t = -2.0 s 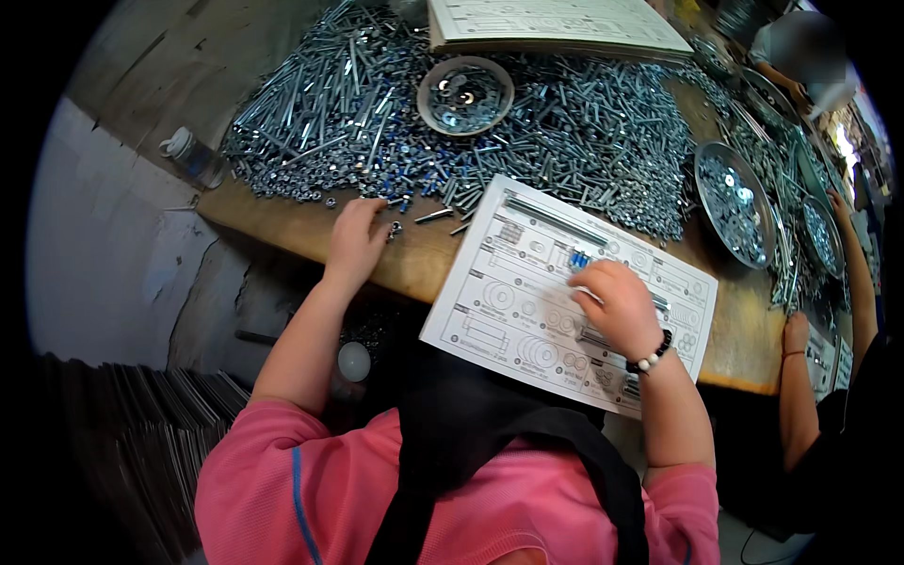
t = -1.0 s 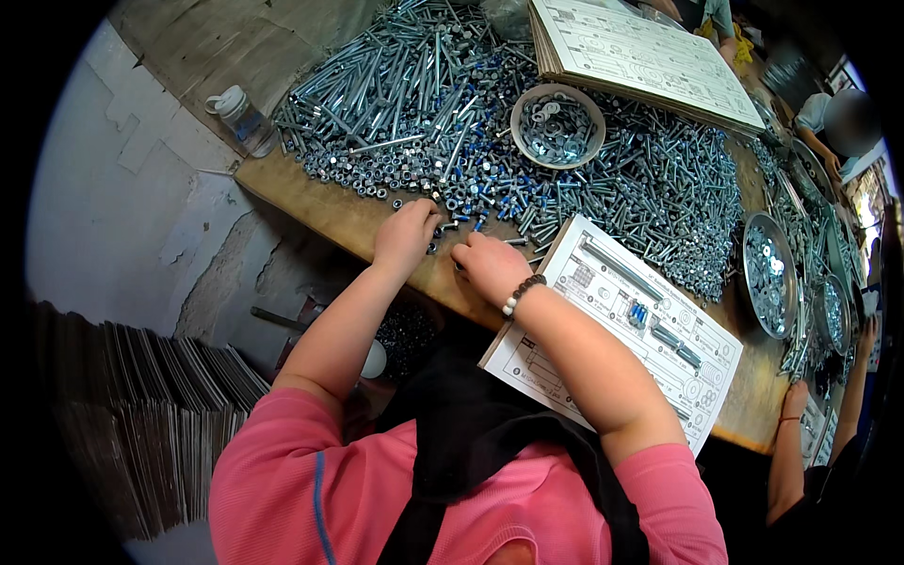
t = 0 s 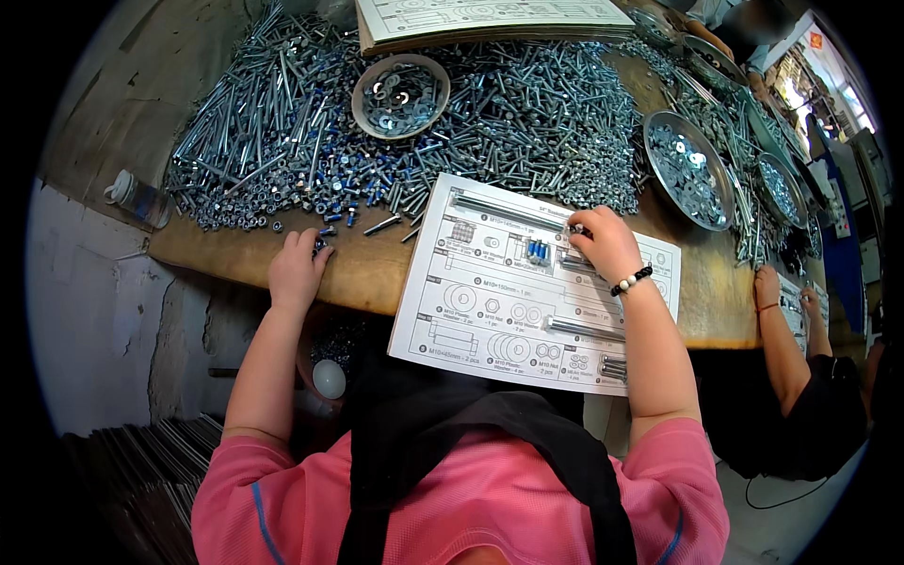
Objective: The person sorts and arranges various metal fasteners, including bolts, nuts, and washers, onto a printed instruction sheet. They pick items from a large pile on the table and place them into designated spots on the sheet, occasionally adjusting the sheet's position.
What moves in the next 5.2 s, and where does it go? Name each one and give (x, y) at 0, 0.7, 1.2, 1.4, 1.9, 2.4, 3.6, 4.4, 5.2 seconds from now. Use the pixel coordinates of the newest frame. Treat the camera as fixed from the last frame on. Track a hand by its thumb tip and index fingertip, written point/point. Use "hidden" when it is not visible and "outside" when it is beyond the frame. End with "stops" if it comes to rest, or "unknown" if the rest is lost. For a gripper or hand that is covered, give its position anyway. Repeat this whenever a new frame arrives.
large hex nut: (585, 232) (652, 334) hidden hidden hidden hidden hidden hidden hidden
large hex nut: (318, 246) (316, 247) (495, 304) stops
pair of hex nuts: hidden (310, 252) (473, 304) (468, 309) (547, 346) stops
left hand: (324, 250)/(317, 235) (314, 252)/(311, 237) (485, 313)/(492, 294) (465, 320)/(468, 300) (539, 357)/(546, 339) (468, 261)/(470, 241) (405, 105)/(405, 98) (394, 107)/(396, 94) (397, 100)/(399, 94)
right hand: (574, 238)/(573, 225) (649, 341)/(654, 326) (637, 333)/(643, 309) (638, 335)/(643, 314) (624, 343)/(627, 322) (641, 294)/(642, 281) (525, 264)/(517, 247) (486, 199)/(482, 194) (435, 96)/(431, 98)

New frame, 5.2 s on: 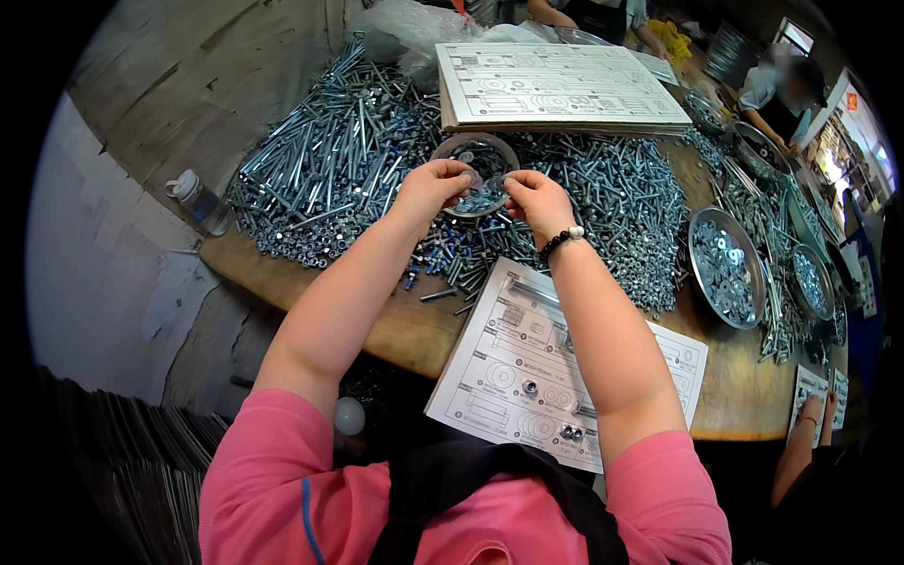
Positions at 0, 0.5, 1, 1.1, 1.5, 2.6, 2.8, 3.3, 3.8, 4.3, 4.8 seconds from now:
flat metal washer: (500, 182) (490, 171) (626, 307) (630, 318) (633, 335) stops
two small washers: (472, 178) (463, 172) (490, 213) (516, 237) (559, 364) (558, 396) stops
stack of large washers: hidden hidden hidden hidden hidden hidden hidden hidden hidden (725, 306) (690, 303)
left hand: (469, 178)/(471, 172) (457, 169)/(458, 167) (488, 219)/(492, 214) (509, 237)/(512, 233) (551, 364)/(553, 358) (529, 392)/(541, 390) (509, 362)/(526, 360) (486, 334)/(500, 329) (483, 327)/(495, 323) (482, 322)/(492, 319) (565, 342)/(592, 291)
right hand: (504, 181)/(500, 181) (494, 171)/(494, 165) (625, 309)/(627, 303) (627, 321)/(631, 314) (635, 333)/(641, 318) (588, 401)/(577, 395) (679, 366)/(672, 353) (727, 307)/(735, 286) (728, 314)/(720, 279) (723, 317)/(728, 302) (698, 304)/(690, 289)

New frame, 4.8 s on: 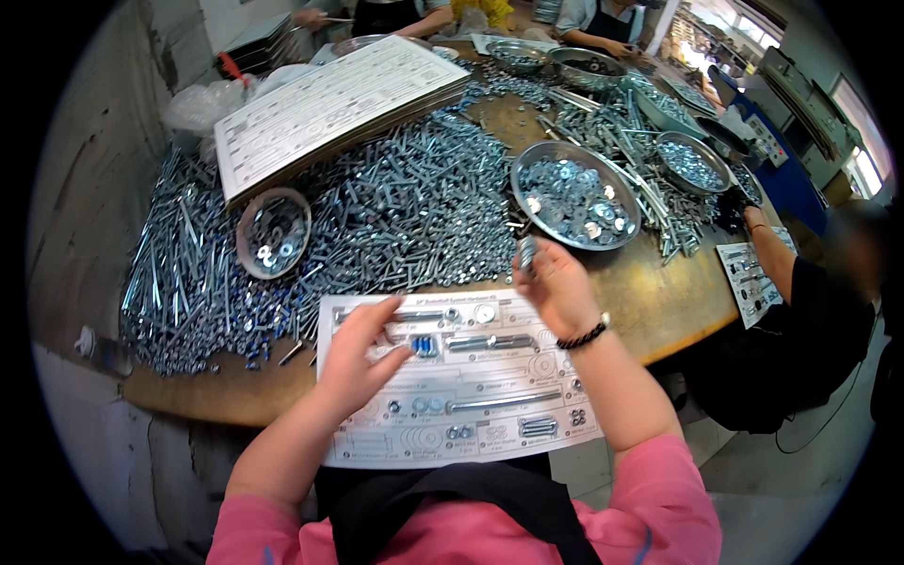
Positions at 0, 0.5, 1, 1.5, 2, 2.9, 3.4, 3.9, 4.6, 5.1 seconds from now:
stack of large washers: (527, 256) (446, 347) (458, 369) (472, 381) (499, 389) (503, 425) (521, 398) (522, 398) (507, 434) hidden
small stack of large washers: hidden hidden hidden hidden (488, 394) (547, 332) stops
small stack of large washers: hidden hidden hidden hidden hidden hidden hidden (518, 367) (566, 333) (562, 330)
left hand: (401, 353)/(399, 296) (443, 359)/(448, 333) (459, 383)/(468, 347) (454, 395)/(477, 364) (477, 402)/(499, 378) (533, 326)/(545, 314) (495, 409)/(523, 390) (506, 384)/(522, 351) (552, 338)/(564, 328) (321, 302)/(322, 282)
right hand: (535, 253)/(522, 241) (471, 331)/(438, 328) (532, 325)/(477, 302) (465, 392)/(456, 353) (488, 409)/(474, 365) (498, 439)/(479, 407) (509, 416)/(494, 384) (514, 418)/(496, 377) (500, 450)/(479, 416) (593, 408)/(585, 401)

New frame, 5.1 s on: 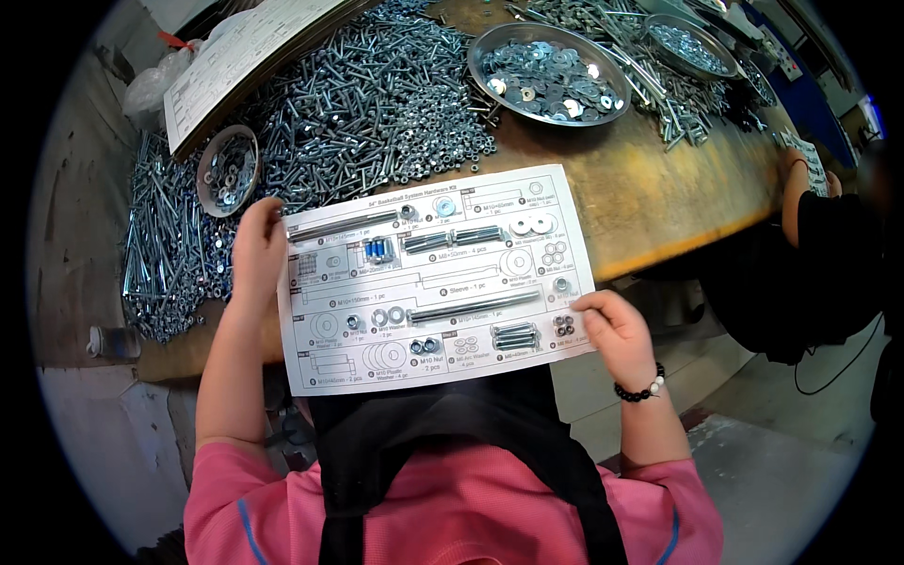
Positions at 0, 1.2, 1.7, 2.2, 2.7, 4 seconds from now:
printed hardware kit sheet: (432, 280) (436, 278) (432, 282) (468, 284) (582, 266) (684, 223)
left hand: (280, 225)/(279, 204) (281, 237)/(293, 212) (281, 239)/(291, 218) (303, 240)/(315, 206) (456, 204)/(463, 171) (526, 264)/(542, 211)
right hand: (584, 316)/(574, 308) (482, 222)/(464, 221) (605, 260)/(593, 245) (644, 326)/(636, 318) (678, 318)/(671, 311) (643, 229)/(613, 222)

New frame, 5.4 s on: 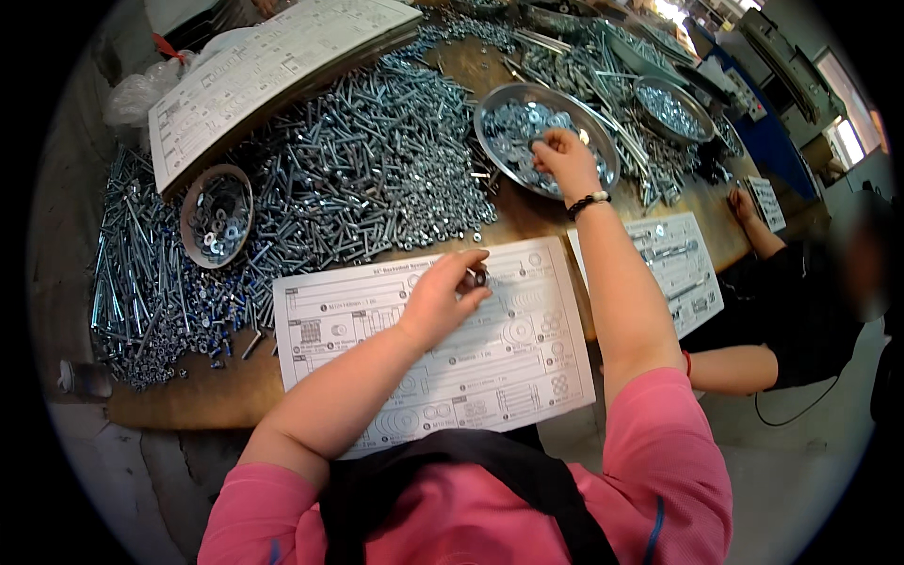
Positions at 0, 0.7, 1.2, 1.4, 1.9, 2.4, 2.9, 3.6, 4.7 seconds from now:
stack of large washers: (540, 145) (586, 280) (557, 311) (557, 311) (510, 261) (548, 290) stops
small stack of large washers: (477, 277) (527, 300) (532, 302) (534, 303) (540, 305) (530, 299) stops
few small nuts: hidden hidden hidden hidden hidden hidden hidden (495, 219) (526, 235)
few small nuts: hidden hidden hidden hidden hidden hidden hidden (460, 231) (480, 214)
left hand: (484, 295)/(484, 260) (534, 301)/(541, 261) (543, 329)/(571, 296) (539, 332)/(567, 292) (506, 277)/(512, 241) (539, 304)/(545, 287) (514, 307)/(512, 277) (457, 241)/(457, 227) (467, 228)/(469, 226)
right hand: (532, 147)/(536, 140) (594, 281)/(582, 261) (568, 301)/(554, 286) (566, 300)/(550, 288) (576, 209)/(568, 197) (595, 247)/(583, 236) (591, 266)/(568, 265) (501, 222)/(497, 220) (527, 241)/(527, 233)

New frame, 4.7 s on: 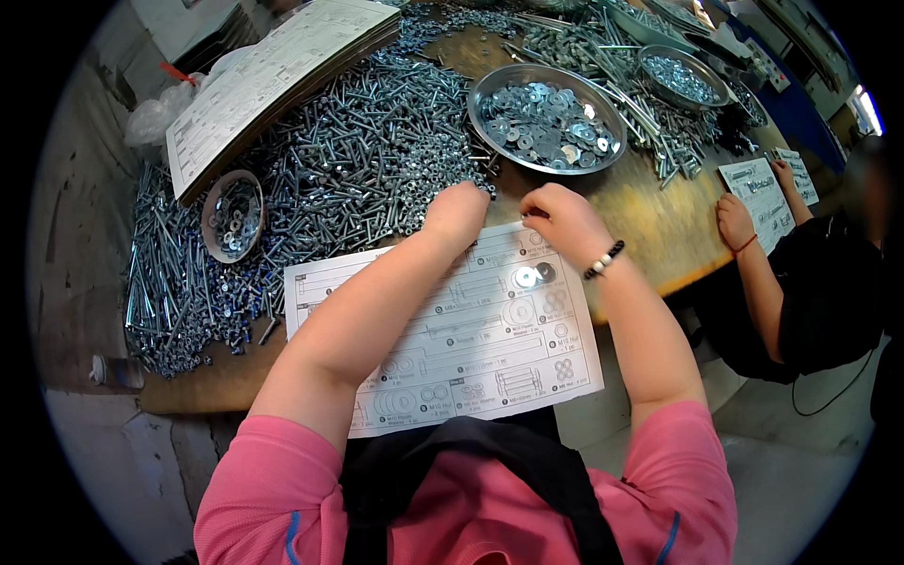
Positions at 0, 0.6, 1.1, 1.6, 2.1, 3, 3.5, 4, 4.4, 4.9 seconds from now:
few small nuts: (525, 213) (563, 369) (566, 370) (565, 370) (567, 375) (567, 375) (567, 375) hidden hidden hidden
few small nuts: (480, 196) (490, 190) (557, 323) (565, 361) (564, 367) (564, 367) (564, 367) hidden hidden hidden
few short bolts: hidden hidden hidden hidden hidden (386, 210) (418, 196) (479, 239) (525, 319) (543, 343)
few short bolts: hidden hidden hidden hidden hidden (362, 176) (349, 178) (354, 190) (415, 282) (380, 298)
left hand: (471, 212)/(475, 210) (469, 209)/(476, 204) (546, 330)/(554, 319) (550, 359)/(563, 354) (446, 303)/(460, 288) (357, 205)/(365, 197) (341, 189)/(351, 181) (347, 211)/(345, 212) (412, 275)/(411, 264) (379, 304)/(376, 296)
right hand: (527, 220)/(527, 212) (565, 379)/(563, 367) (583, 377)/(585, 366) (581, 367)/(583, 363) (572, 345)/(576, 337) (400, 223)/(396, 221) (422, 204)/(422, 201) (481, 249)/(465, 240) (524, 330)/(518, 320) (540, 352)/(533, 341)

